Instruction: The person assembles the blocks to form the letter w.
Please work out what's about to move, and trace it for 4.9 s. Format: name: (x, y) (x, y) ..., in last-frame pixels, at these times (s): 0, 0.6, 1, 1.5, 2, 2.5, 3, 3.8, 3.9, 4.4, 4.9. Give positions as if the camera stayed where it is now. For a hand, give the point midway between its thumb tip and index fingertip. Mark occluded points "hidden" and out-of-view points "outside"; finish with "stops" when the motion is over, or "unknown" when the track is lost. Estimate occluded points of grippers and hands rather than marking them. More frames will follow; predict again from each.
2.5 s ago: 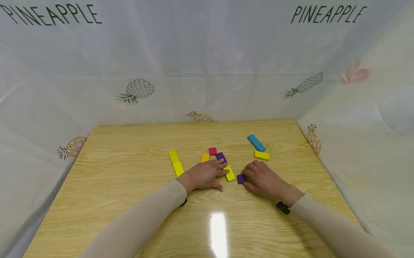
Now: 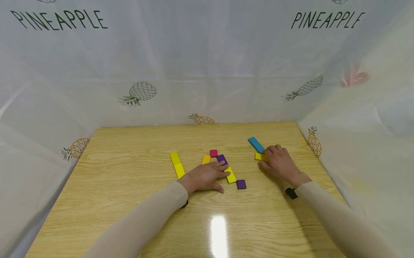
long blue block: (256, 145) (252, 144) (248, 149) (245, 159) (245, 159) (249, 165) (249, 169) stops
right hand: (265, 159) (258, 154) (252, 160) (251, 165) (251, 162) (254, 167) (255, 172) (254, 173) (254, 173) (256, 169) (265, 164)

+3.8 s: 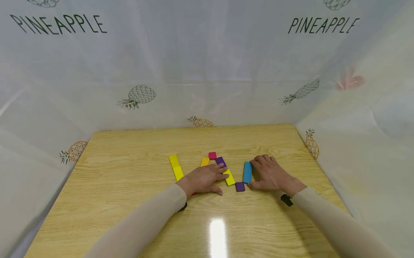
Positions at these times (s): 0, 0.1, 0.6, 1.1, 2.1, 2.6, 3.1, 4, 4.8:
short yellow block: hidden hidden hidden (261, 164) (261, 163) (263, 160) (263, 160) (253, 151) (248, 153)
right hand: (253, 176) (252, 175) (255, 171) (264, 166) (264, 164) (269, 163) (269, 163) (259, 154) (254, 154)

